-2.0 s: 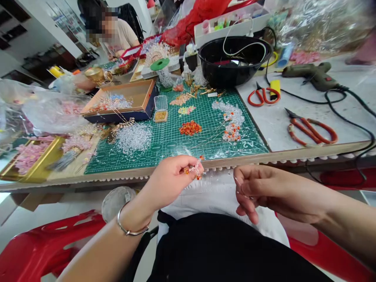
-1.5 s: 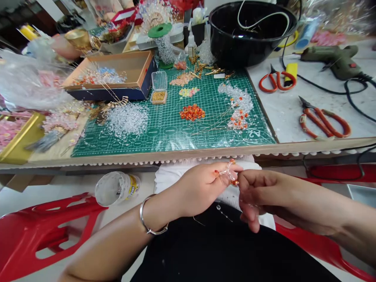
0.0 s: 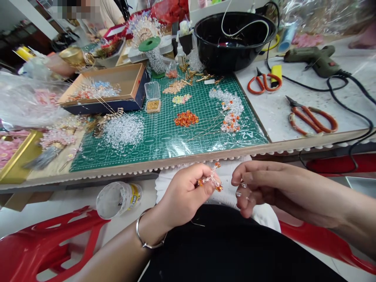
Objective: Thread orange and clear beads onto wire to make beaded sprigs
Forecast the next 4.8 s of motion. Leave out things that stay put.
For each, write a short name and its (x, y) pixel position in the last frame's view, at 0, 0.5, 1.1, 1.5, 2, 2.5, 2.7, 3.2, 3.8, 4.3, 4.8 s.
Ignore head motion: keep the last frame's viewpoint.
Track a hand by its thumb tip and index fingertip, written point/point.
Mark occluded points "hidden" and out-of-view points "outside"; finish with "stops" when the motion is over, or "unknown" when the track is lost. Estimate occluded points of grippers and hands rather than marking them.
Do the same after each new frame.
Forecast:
orange and clear beaded sprig: (213, 180) (222, 185) (208, 172) (211, 173) (192, 162) (220, 175) (218, 177) (223, 173) (226, 181) (234, 177) (233, 185)
left hand: (218, 181)/(216, 187) (216, 189)/(213, 198) (228, 182)/(205, 191) (233, 185)/(211, 196) (197, 162)/(205, 165) (216, 183)/(217, 186) (213, 183)/(218, 174) (210, 179)/(220, 160) (217, 186)/(223, 179) (212, 179)/(215, 183) (212, 189)/(216, 192)
right hand: (239, 175)/(235, 186) (221, 177)/(225, 189) (226, 187)/(222, 193) (231, 187)/(229, 193) (245, 177)/(252, 188) (225, 178)/(225, 186) (223, 181)/(228, 188) (220, 176)/(227, 185) (223, 182)/(230, 187) (230, 178)/(238, 184) (231, 187)/(233, 188)

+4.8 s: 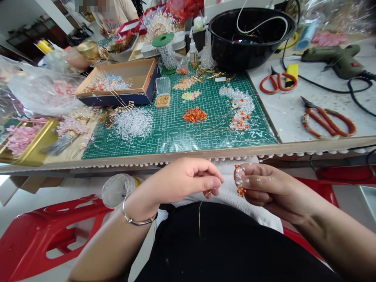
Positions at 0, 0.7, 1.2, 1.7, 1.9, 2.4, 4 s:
orange and clear beaded sprig: (240, 180) (240, 179) (223, 154) (224, 173) (224, 182) (234, 188) hidden
left hand: (218, 183)/(222, 186) (222, 170)/(217, 173) (235, 180)/(237, 184) (208, 187)/(210, 198) (220, 164)/(214, 170) (234, 184)/(216, 177) (214, 179)/(211, 189)
right hand: (237, 181)/(239, 184) (238, 177)/(239, 182) (227, 155)/(230, 158) (229, 181)/(242, 189) (229, 183)/(237, 193) (232, 185)/(245, 200) (224, 181)/(233, 191)

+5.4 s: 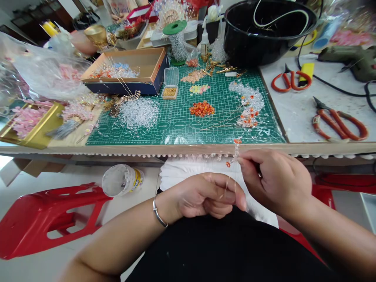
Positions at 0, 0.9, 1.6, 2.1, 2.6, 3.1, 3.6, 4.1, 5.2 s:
orange and clear beaded sprig: (235, 154) (232, 178) (234, 176) (241, 181) (245, 173) (249, 154) (249, 153) (243, 167) (235, 183)
left hand: (242, 201)/(240, 208) (218, 147)/(221, 157) (214, 151)/(222, 156) (215, 151)/(223, 158) (251, 207)/(246, 202) (207, 156)/(213, 149) (254, 174)/(258, 190) (235, 170)/(238, 165) (235, 183)/(233, 191)
right hand: (241, 158)/(239, 163) (241, 184)/(242, 187) (244, 180)/(242, 183) (251, 186)/(250, 196) (251, 180)/(251, 195) (254, 162)/(254, 163) (251, 162)/(255, 162) (247, 168)/(247, 177) (247, 171)/(230, 162)

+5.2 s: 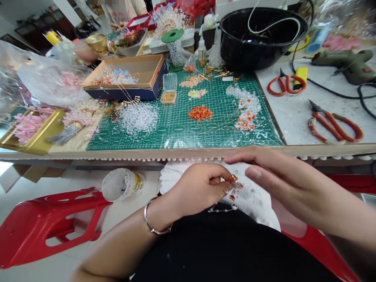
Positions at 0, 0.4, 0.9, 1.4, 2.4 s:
orange and clear beaded sprig: (234, 186) (231, 185) (242, 183) (245, 186) (247, 177)
left hand: (233, 186)/(231, 194) (226, 183)/(221, 189) (228, 181)/(228, 184) (237, 186)/(236, 194) (241, 183)/(233, 193)
right hand: (244, 175)/(228, 166) (226, 183)/(224, 172) (238, 185)/(242, 180) (241, 199)/(237, 176) (247, 193)/(231, 187)

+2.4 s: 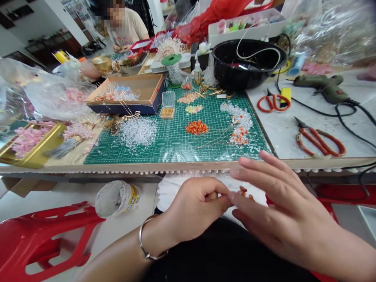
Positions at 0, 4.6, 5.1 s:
left hand: (236, 199)/(230, 209) (174, 99)/(172, 96) (240, 190)/(232, 199)

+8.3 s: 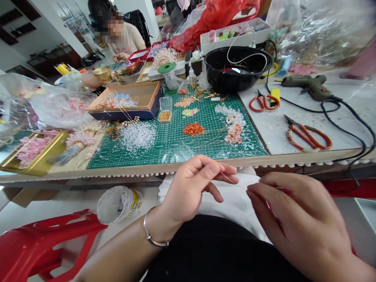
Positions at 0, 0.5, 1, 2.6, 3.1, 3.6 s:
thin gold wire: (234, 182) (210, 186) (219, 181) (261, 169) (263, 179) (218, 212)
red-handled pliers: (305, 134) (305, 134) (305, 134) hidden (324, 208) (298, 131)
left hand: (219, 163)/(222, 172) (202, 144)/(202, 152) (231, 146)/(227, 153) (263, 167)/(251, 175) (268, 178)/(254, 185) (251, 166)/(246, 175)

